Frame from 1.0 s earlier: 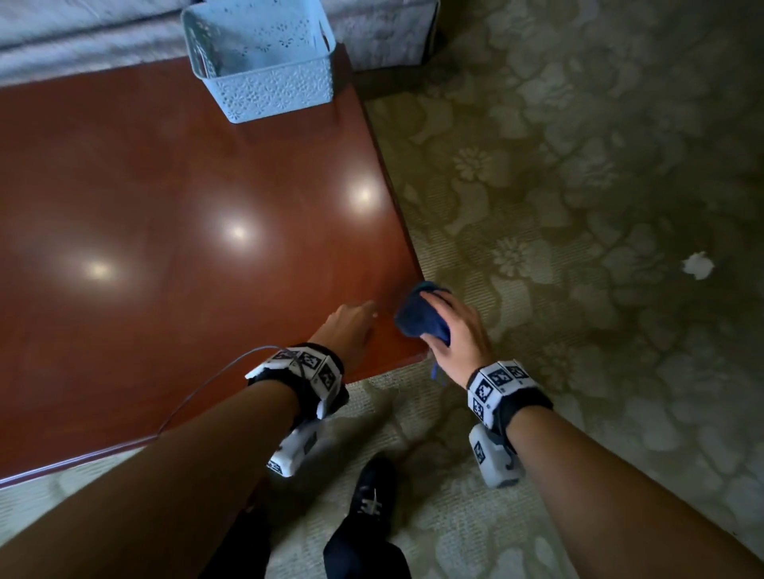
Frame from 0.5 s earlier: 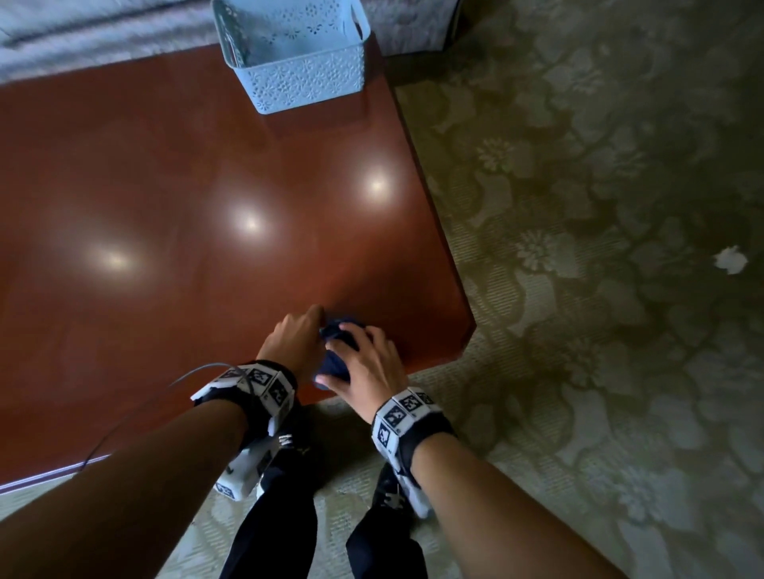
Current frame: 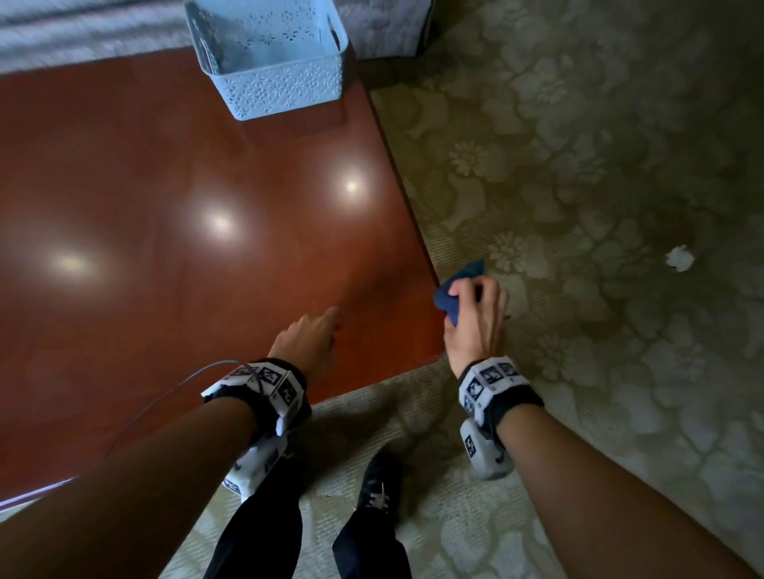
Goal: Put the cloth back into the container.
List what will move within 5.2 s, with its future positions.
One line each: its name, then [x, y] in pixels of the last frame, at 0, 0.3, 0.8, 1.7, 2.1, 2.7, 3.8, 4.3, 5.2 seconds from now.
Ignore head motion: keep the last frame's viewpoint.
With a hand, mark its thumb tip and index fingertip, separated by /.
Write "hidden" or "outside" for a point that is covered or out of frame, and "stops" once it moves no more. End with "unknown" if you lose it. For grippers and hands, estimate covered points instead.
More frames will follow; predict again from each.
dark blue cloth: [457, 293] [371, 307] [291, 311] [251, 301] [264, 217] [201, 206] outside [45, 199] outside
left hand: [327, 335]/[340, 324] [288, 327]/[298, 317] [251, 322]/[254, 317] [226, 308]/[229, 303] [249, 243]/[250, 224] [202, 233]/[184, 226] [2, 317]/outside [47, 239]/[32, 200] outside
right hand: [450, 324]/[455, 298] [347, 350]/[343, 310] [282, 362]/[264, 326] [237, 344]/[236, 300] [260, 250]/[257, 207] [207, 244]/[193, 201] [15, 329]/outside [59, 219]/[40, 186] [230, 3]/outside

